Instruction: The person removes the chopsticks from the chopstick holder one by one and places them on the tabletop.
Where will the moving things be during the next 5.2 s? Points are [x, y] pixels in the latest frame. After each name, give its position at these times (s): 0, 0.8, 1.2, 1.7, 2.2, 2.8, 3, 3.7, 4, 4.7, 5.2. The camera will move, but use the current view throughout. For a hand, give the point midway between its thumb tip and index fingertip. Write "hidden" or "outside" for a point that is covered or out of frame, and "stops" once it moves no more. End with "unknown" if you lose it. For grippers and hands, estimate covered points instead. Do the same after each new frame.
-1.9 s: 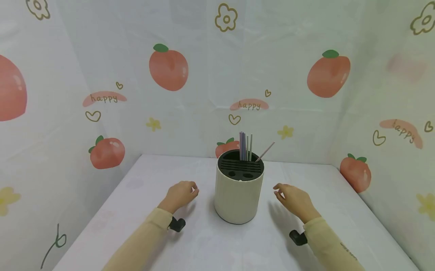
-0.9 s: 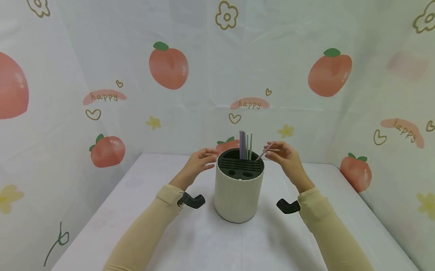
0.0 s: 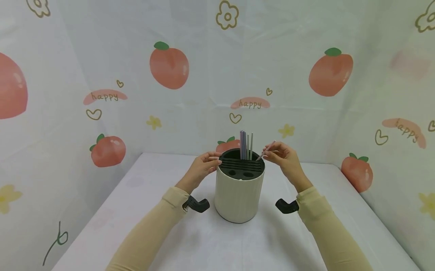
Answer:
pink chopstick: [265, 151] [266, 144] [298, 113] [280, 184] [271, 205] [269, 210] stops
right hand: [265, 153] [273, 134] [310, 94] [278, 157] [268, 184] [265, 191] [265, 191] [267, 186] [274, 158] [253, 145] [248, 150]

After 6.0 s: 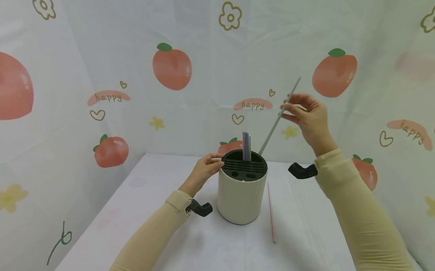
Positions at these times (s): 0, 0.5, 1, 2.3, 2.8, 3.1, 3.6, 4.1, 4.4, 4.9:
green chopstick: [280, 116] [293, 164] [283, 206] [277, 213] stops
right hand: [286, 103] [298, 139] [280, 185] [273, 197] [274, 194] [276, 175] [265, 143] [250, 150] stops

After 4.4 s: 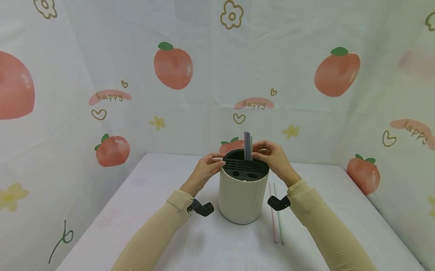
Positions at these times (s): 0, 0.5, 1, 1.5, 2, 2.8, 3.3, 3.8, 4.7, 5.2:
green chopstick: [251, 148] [252, 148] [262, 131] [296, 128] [289, 193] [285, 213] stops
right hand: [250, 152] [249, 151] [264, 122] [302, 112] [288, 170] [282, 196] [281, 197] [281, 198] [284, 148] [254, 144]

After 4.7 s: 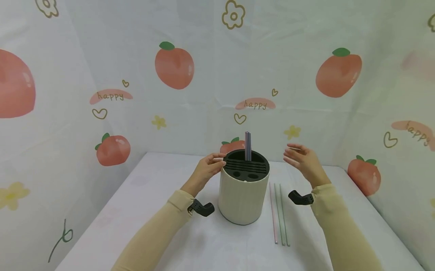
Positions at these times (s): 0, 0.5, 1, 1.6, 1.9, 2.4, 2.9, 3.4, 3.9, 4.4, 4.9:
purple chopstick: hidden hidden [250, 147] [253, 145] [264, 136] [306, 121] [300, 187] [295, 213] [292, 216] stops
right hand: [286, 149] [255, 145] [248, 149] [252, 147] [265, 127] [316, 104] [298, 166] [292, 195] [288, 199] stops

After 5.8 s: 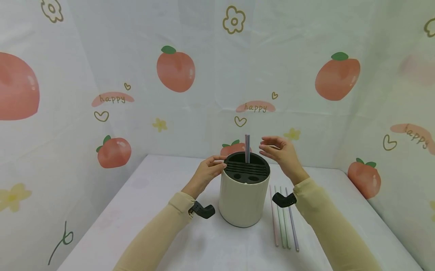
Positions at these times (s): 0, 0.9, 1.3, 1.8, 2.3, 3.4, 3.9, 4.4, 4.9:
blue chopstick: hidden [249, 148] [258, 140] [299, 123] [307, 177] [299, 221] stops
right hand: [261, 144] [247, 151] [258, 135] [311, 104] [310, 158] [294, 202] [293, 203] [293, 204] [292, 179]

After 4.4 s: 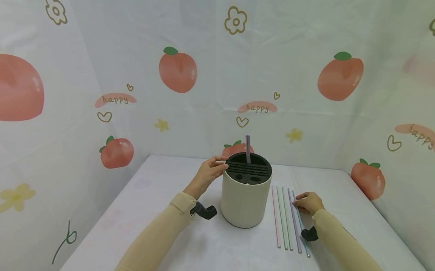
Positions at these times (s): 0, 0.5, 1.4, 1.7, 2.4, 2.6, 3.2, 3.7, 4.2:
blue chopstick: hidden hidden [250, 150] [249, 149] [256, 145] [263, 139] [307, 120] [310, 189] [309, 221]
right hand: [296, 205] [294, 180] [250, 147] [247, 151] [253, 145] [261, 131] [315, 101] [306, 166] [304, 201]

